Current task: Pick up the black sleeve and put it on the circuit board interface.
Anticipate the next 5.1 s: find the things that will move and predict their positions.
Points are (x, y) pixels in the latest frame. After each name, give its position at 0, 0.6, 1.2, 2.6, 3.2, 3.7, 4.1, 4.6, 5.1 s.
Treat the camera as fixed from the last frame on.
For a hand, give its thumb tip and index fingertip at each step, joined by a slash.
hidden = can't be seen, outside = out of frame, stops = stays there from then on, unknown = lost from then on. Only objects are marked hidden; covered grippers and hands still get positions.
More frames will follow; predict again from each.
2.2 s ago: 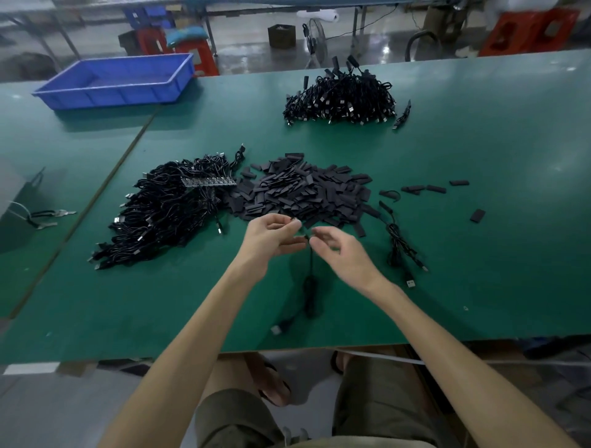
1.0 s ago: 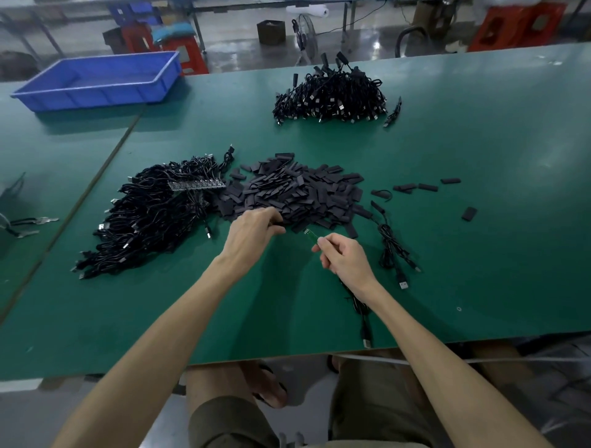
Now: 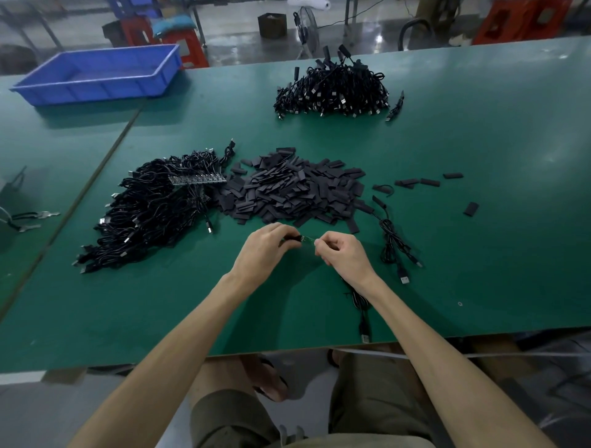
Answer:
black USB cable with small circuit board: (356, 296) (357, 296) (358, 296) (358, 291) (359, 288) (359, 288) (357, 286) (363, 286) (367, 290)
flat black sleeve: (293, 238) (299, 242) (305, 244) (309, 247) (313, 247) (313, 246) (308, 241) (308, 250) (305, 245)
left hand: (297, 243)/(296, 235) (298, 245)/(297, 236) (299, 247)/(303, 236) (301, 247)/(310, 242) (304, 251)/(309, 243) (308, 251)/(310, 245) (301, 247)/(303, 236) (298, 253)/(300, 251) (295, 242)/(299, 241)

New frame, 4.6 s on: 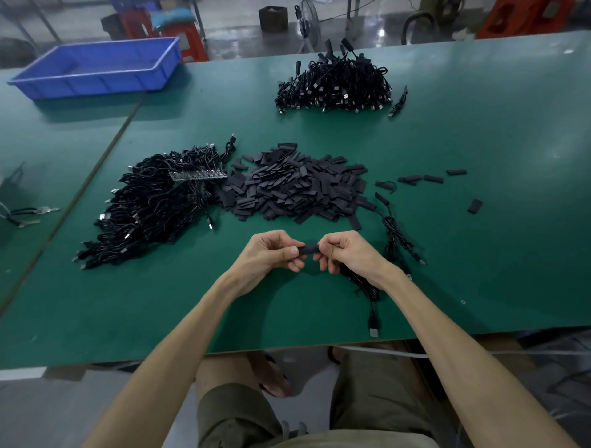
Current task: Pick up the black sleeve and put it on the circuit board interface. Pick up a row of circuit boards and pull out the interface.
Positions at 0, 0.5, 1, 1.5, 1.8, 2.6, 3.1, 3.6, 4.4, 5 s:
black USB cable with small circuit board: (364, 285) (368, 289) (416, 246) (412, 238) (410, 233) stops
flat black sleeve: (308, 248) (305, 243) (373, 177) (368, 198) stops
green circuit board row with cables: hidden hidden hidden hidden hidden hidden (193, 116) (240, 147) (261, 237) (277, 209)
circuit board row with silver connectors and cables: (199, 175) (199, 175) (199, 175) (199, 175) (196, 172) (188, 183) stops
left hand: (298, 251)/(300, 249) (295, 240)/(299, 239) (215, 210)/(200, 214) (208, 211)/(200, 220) (186, 179)/(184, 177) (189, 161)/(183, 156) (172, 122)/(180, 106) (248, 141)/(248, 152) (261, 242)/(263, 241) (241, 203)/(247, 205)
right hand: (317, 245)/(316, 258) (314, 246)/(313, 256) (383, 180)/(378, 193) (362, 211)/(375, 195) (311, 256)/(318, 232) (311, 255)/(318, 234) (311, 256)/(318, 235) (310, 254)/(319, 233) (286, 223)/(281, 237) (307, 206)/(302, 215)

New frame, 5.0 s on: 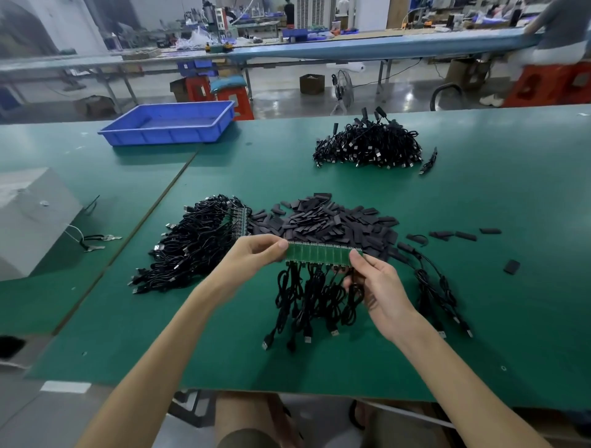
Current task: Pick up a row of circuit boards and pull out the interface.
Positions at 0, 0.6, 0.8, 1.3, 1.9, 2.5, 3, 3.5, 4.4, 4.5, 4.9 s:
green circuit board row with cables: (319, 254) (313, 248) (310, 256) (306, 271) (301, 279) (303, 276) (305, 273) (309, 279) (315, 282) (313, 281) (284, 266)
black USB cable with small circuit board: hidden hidden hidden hidden hidden hidden hidden hidden (338, 297) (337, 297) (338, 281)
left hand: (288, 245)/(292, 248) (286, 255)/(283, 242) (285, 261)/(280, 245) (315, 261)/(317, 260) (319, 267)/(316, 272) (324, 259)/(319, 267) (321, 263)/(318, 259) (320, 269)/(317, 268) (326, 263)/(325, 265) (326, 261)/(324, 263) (292, 254)/(294, 254)
right hand: (347, 253)/(342, 261) (339, 254)/(337, 260) (332, 261)/(334, 268) (326, 268)/(317, 274) (324, 275)/(319, 283) (329, 263)/(322, 271) (328, 263)/(327, 269) (328, 270)/(326, 275) (334, 265)/(337, 275) (333, 266)/(337, 276) (369, 244)/(367, 250)

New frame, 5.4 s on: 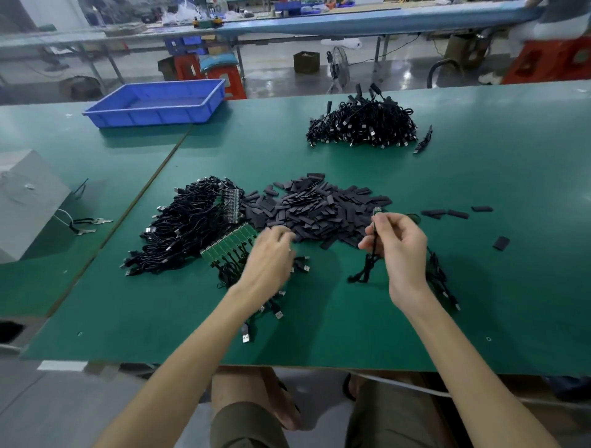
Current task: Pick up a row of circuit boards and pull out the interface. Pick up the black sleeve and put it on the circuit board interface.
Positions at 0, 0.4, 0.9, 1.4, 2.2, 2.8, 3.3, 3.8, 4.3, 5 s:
green circuit board row with cables: (229, 243) (207, 239) stops
black USB cable with small circuit board: (367, 268) (363, 285) (358, 302) (353, 306) (347, 314) (349, 312) (349, 312) (351, 311) stops
left hand: (291, 251)/(292, 233) (286, 256)/(276, 263) (283, 237)/(299, 218) (299, 226)/(304, 222) (338, 272)/(343, 266) (333, 269)/(338, 263) (332, 268)/(336, 271) (326, 266)/(330, 268) (323, 277)/(327, 267) (319, 276)/(331, 268)
right hand: (379, 216)/(373, 223) (373, 239)/(367, 244) (372, 256)/(365, 259) (363, 257)/(359, 260) (342, 267)/(341, 261) (343, 268)/(338, 258) (343, 266)/(341, 261) (343, 268)/(344, 263) (338, 273)/(342, 267) (340, 272)/(342, 269)

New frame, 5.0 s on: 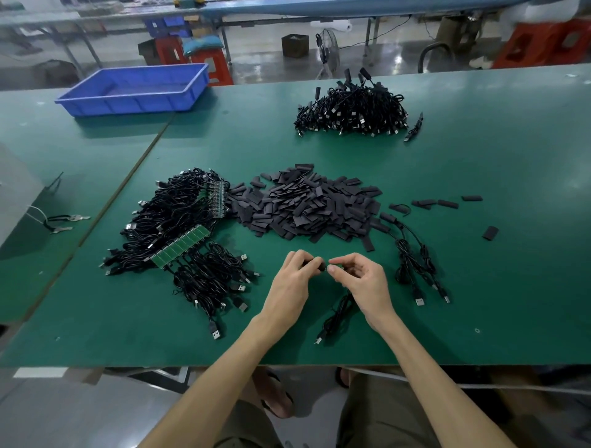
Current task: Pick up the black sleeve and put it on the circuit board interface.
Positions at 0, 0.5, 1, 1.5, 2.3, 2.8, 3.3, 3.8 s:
left hand: (307, 273)/(319, 264) (309, 273)/(320, 263) (317, 273)/(321, 265) (321, 273)/(323, 263) (315, 274)/(324, 262) (317, 274)/(322, 266) (312, 274)/(322, 268) (302, 262)/(306, 275)

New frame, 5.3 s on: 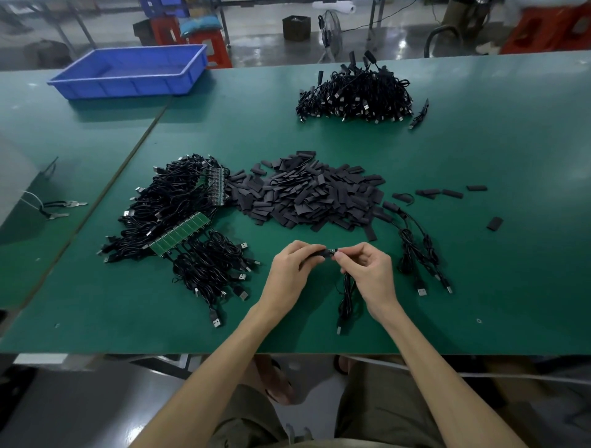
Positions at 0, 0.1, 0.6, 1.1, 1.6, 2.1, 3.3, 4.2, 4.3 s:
left hand: (320, 257)/(321, 246) (320, 258)/(322, 247) (319, 258)/(322, 246) (319, 257)/(321, 244) (320, 258)/(324, 246) (320, 260)/(324, 251) (316, 256)/(318, 245) (308, 246)/(310, 266) (310, 246)/(309, 269)
right hand: (336, 255)/(339, 254) (335, 257)/(338, 255) (335, 254)/(341, 249) (334, 255)/(336, 250) (333, 257)/(336, 253) (331, 260)/(335, 258) (331, 259)/(330, 253) (328, 262)/(331, 255) (326, 265)/(329, 259)

